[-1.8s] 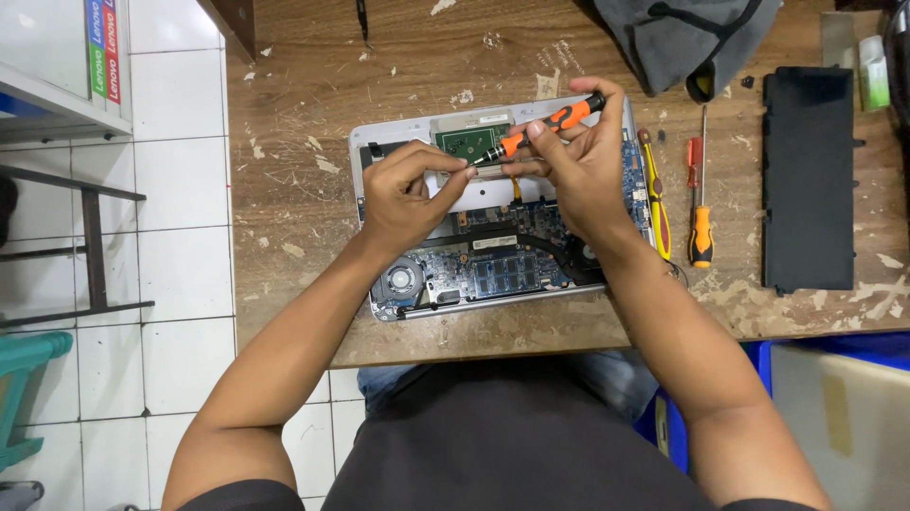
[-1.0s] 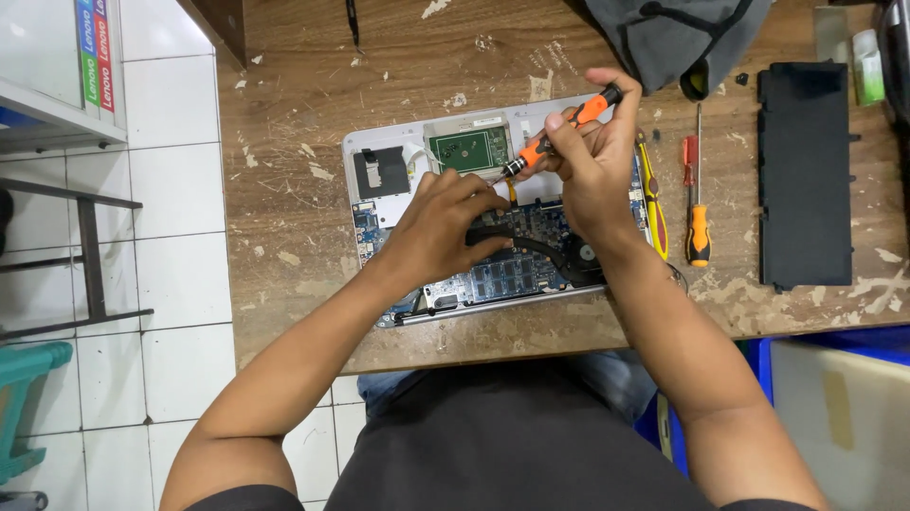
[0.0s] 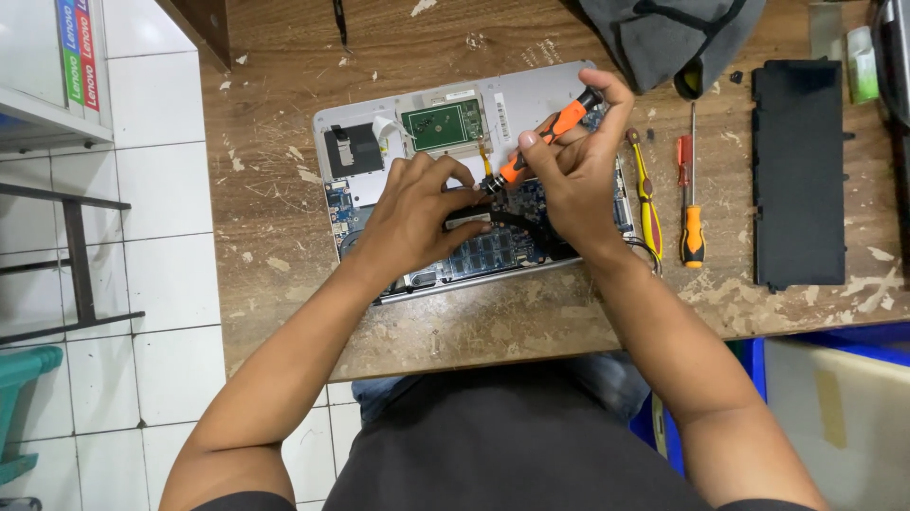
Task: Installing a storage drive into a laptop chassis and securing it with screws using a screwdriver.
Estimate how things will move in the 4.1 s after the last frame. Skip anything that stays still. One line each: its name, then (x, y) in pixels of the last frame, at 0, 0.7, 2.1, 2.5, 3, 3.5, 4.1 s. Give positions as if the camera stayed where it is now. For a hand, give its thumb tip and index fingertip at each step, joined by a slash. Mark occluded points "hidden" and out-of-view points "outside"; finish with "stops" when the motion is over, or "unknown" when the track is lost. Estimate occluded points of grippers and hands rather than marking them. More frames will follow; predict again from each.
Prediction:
orange and black precision screwdriver: (540, 143) (522, 144) (510, 152) stops
opened silver laptop: (472, 182) (461, 167) stops
left hand: (490, 231)/(487, 199) (472, 216)/(476, 181) (476, 211)/(470, 198) (474, 203)/(465, 202) stops
right hand: (525, 135)/(575, 83) (505, 151)/(555, 92) (496, 169)/(540, 103) stops

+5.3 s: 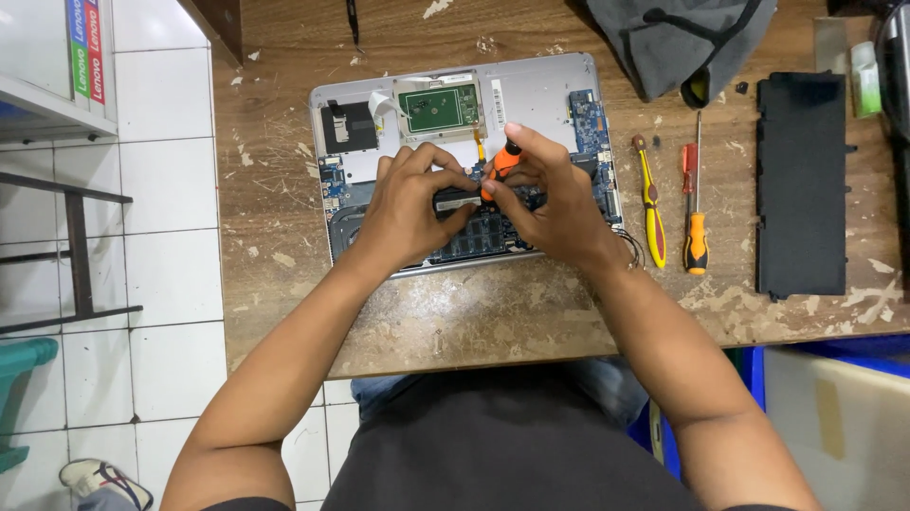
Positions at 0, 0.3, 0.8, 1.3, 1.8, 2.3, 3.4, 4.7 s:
orange and black precision screwdriver: (499, 168) (498, 169) (496, 173) (493, 188) stops
right hand: (492, 185)/(513, 121) (492, 185)/(509, 124) (492, 190)/(504, 130) (484, 210)/(486, 162) (487, 202)/(497, 153) (485, 203)/(497, 158) (490, 211)/(488, 173) (485, 201)/(496, 161)

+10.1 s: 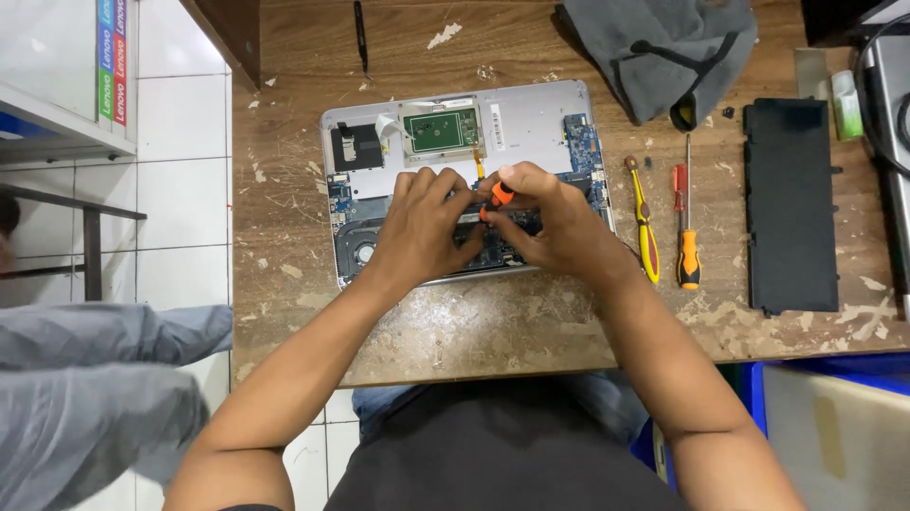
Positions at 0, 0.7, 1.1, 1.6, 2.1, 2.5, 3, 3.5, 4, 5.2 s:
orange and black precision screwdriver: (498, 196) (493, 202) (490, 204) (488, 204) (488, 202) (485, 205) (491, 202) (482, 210) (509, 183) (502, 184)
left hand: (477, 233)/(474, 208) (477, 235)/(466, 221) (479, 231)/(468, 217) (476, 232)/(471, 213) (476, 231)/(471, 206) (475, 234)/(472, 211) (476, 233)/(471, 212) (475, 236)/(470, 215) (466, 227)/(470, 209) (443, 210)/(443, 207)
right hand: (483, 217)/(493, 170) (488, 221)/(486, 182) (488, 222)/(484, 182) (483, 220)/(484, 185) (484, 219)/(483, 185) (481, 222)/(479, 188) (486, 223)/(485, 177) (480, 229)/(473, 194) (497, 203)/(528, 145) (493, 201)/(516, 150)

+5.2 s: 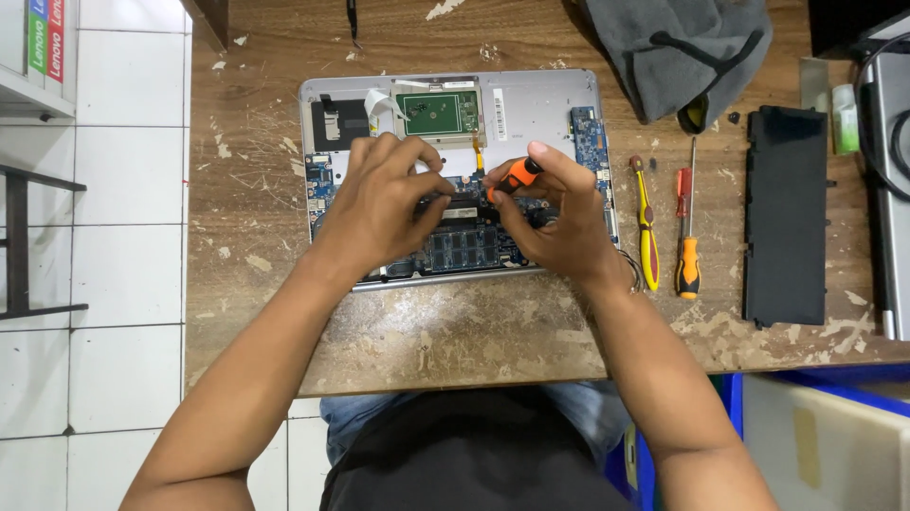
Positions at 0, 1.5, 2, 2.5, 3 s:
orange and black precision screwdriver: (513, 179) (510, 181) (540, 158) (559, 178) (561, 177)
left hand: (440, 204)/(441, 200) (442, 222)/(443, 203) (461, 222)/(470, 204) (516, 284)/(524, 240) (521, 278)/(530, 236)
right hand: (499, 197)/(536, 142) (495, 196)/(545, 141) (523, 172)/(580, 117) (537, 170)/(570, 133) (543, 165)/(576, 129)

